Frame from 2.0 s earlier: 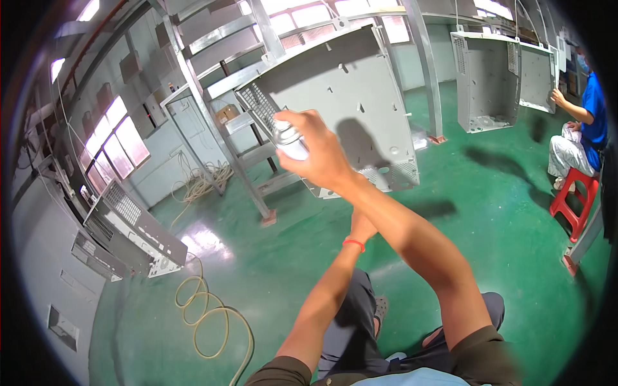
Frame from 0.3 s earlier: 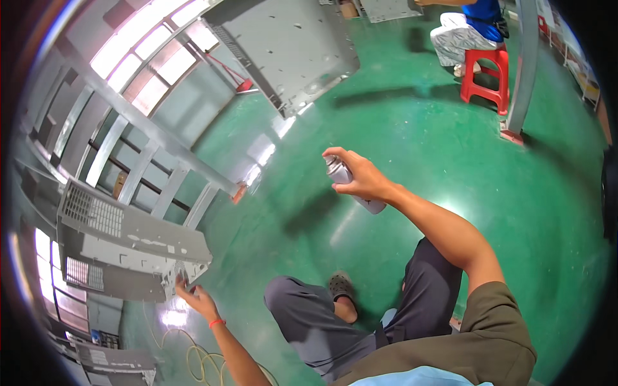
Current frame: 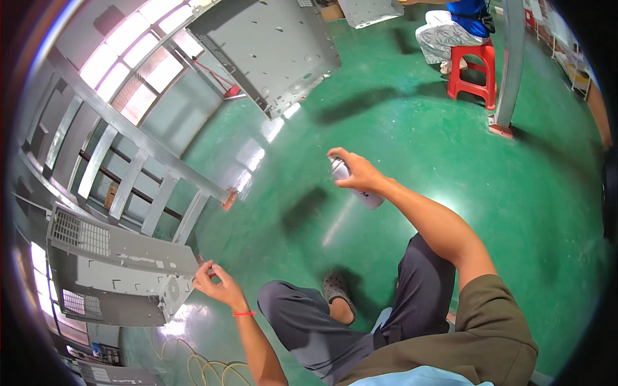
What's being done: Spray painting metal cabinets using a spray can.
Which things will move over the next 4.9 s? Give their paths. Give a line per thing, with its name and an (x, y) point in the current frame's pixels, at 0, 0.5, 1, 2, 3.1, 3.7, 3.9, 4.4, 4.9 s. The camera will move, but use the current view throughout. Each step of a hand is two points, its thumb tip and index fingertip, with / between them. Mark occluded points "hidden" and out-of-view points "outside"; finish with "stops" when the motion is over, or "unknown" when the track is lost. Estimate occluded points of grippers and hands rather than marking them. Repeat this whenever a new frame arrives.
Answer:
white spray paint can: (355, 182) (380, 179) (381, 172) (392, 119) (385, 111) (322, 20) outside outside (248, 49)
grey vented metal cabinet: (116, 270) (117, 265) (102, 263) hidden hidden hidden hidden hidden hidden
left hand: (212, 272)/(203, 267) (214, 260)/(196, 252) (197, 266)/(187, 269) (279, 191)/(272, 185) (326, 222)/(325, 222) (350, 189)/(347, 191) (353, 181)/(350, 184) (356, 171)/(351, 175) (358, 173)/(353, 176)
right hand: (339, 184)/(330, 156) (367, 182)/(357, 158) (366, 177)/(356, 153) (380, 95)/(386, 91) (379, 88)/(390, 83) (315, 28)/outside (290, 6)/outside (285, 4)/outside (224, 60)/(219, 10)

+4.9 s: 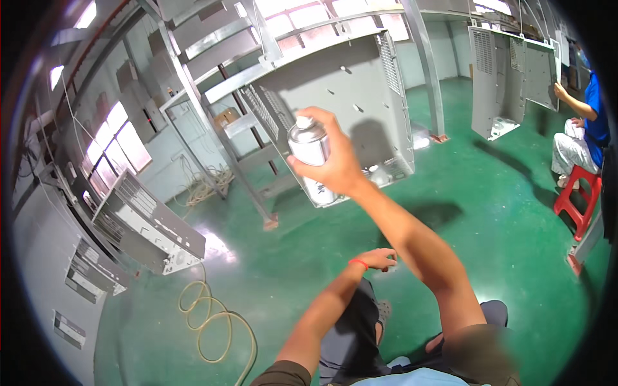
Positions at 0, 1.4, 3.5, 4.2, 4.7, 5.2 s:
white spray paint can: (313, 159) (486, 198) (497, 192) (496, 190) (505, 185) (475, 85)
left hand: (396, 264)/(394, 262) (416, 237)/(412, 235) (416, 223)/(413, 222) (418, 221)/(416, 223) (416, 222)/(415, 218) (427, 224)/(424, 223)
right hand: (294, 159)/(303, 112) (486, 178)/(496, 173) (496, 172)/(507, 168) (496, 171)/(507, 168) (502, 168)/(515, 157) (470, 90)/(469, 65)

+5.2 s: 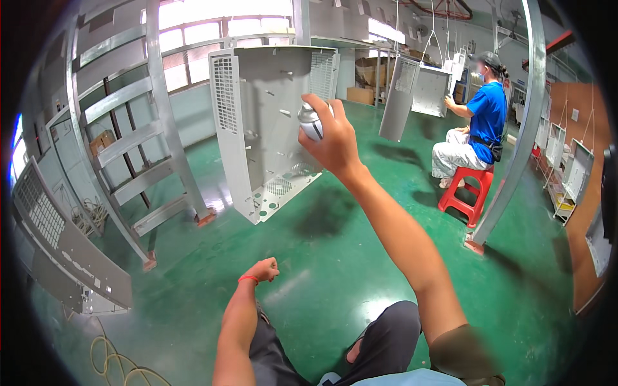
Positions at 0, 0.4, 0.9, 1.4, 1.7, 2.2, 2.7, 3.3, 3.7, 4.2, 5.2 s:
white spray paint can: (312, 124) (310, 126) (325, 150) (345, 181) (342, 169) (275, 145) (255, 136) (342, 189) (380, 199) (401, 227) (395, 219)
grey vented metal cabinet: (270, 127) (270, 127) (270, 127) (236, 131) (226, 134) (243, 123) (253, 118) (268, 113) (298, 111) stops
left hand: (277, 273)/(274, 272) (279, 273)/(275, 272) (278, 270)/(275, 269) (314, 219)/(304, 191) (312, 217)/(295, 194) (312, 223)/(297, 201) (313, 222)/(298, 201) (298, 223)/(283, 205) (313, 261)/(307, 258) (325, 253)/(319, 256) (325, 240)/(321, 241)
right hand: (307, 130)/(306, 98) (305, 132)/(300, 101) (311, 147)/(323, 113) (363, 162)/(362, 164) (348, 143)/(358, 138) (252, 135)/(274, 86) (231, 128)/(255, 79) (331, 198)/(332, 158) (369, 196)/(371, 174) (396, 229)/(386, 218) (391, 222)/(381, 212)

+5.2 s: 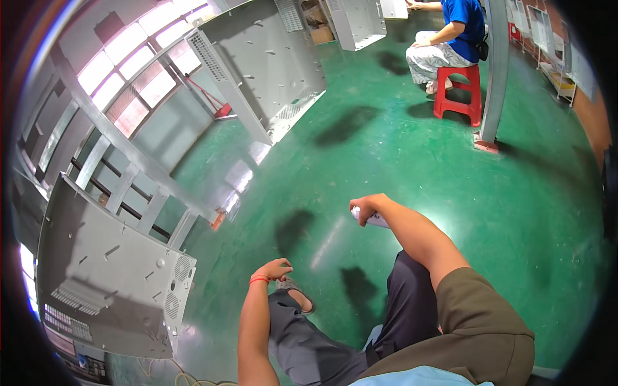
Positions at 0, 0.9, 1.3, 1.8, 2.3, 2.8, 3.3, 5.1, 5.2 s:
white spray paint can: (371, 217) (356, 205) (366, 204) (370, 204) (369, 204) (368, 203) (368, 201) (375, 151) (368, 149)
grey vented metal cabinet: (261, 72) (261, 72) (261, 72) (261, 72) (261, 72) (261, 72) (261, 72) (171, 135) (167, 139)
left hand: (290, 270)/(289, 269) (287, 265)/(286, 259) (295, 268)/(293, 263) (288, 269)/(288, 264) (292, 270)/(290, 266) (296, 268)/(294, 264) (295, 269)/(293, 266) (280, 196)/(259, 179) (278, 198)/(254, 182)
right hand: (364, 228)/(352, 210) (364, 219)/(352, 210) (368, 218)/(360, 211) (372, 217)/(365, 210) (371, 217)/(359, 204) (369, 215)/(360, 202) (371, 213)/(360, 200) (362, 158)/(352, 133) (355, 153)/(344, 127)

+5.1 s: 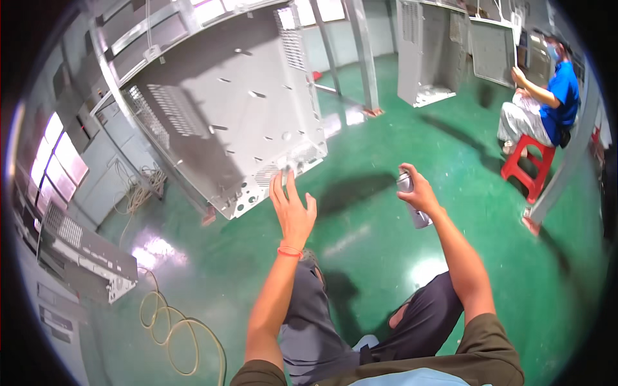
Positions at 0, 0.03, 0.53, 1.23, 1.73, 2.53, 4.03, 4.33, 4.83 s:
white spray paint can: (412, 199) (406, 195) (288, 108) (301, 85) (198, 182) (403, 192) hidden hidden (399, 194)
grey vented metal cabinet: (232, 111) (225, 113) (206, 124) (217, 113) (231, 121) (116, 234) stops
left hand: (308, 198)/(297, 176) (306, 199)/(292, 176) (319, 194)/(295, 168) (319, 194)/(299, 171) (313, 200)/(293, 183) (321, 221)/(317, 215) (351, 231)/(354, 227) (347, 231)/(349, 234) (346, 228)/(346, 230)
right hand: (398, 199)/(400, 172) (393, 191)/(396, 164) (280, 112)/(278, 75) (276, 86)/(295, 49) (178, 186)/(173, 135) (394, 201)/(391, 168) (400, 185)/(413, 156) (392, 194)/(402, 164) (388, 196)/(397, 166)

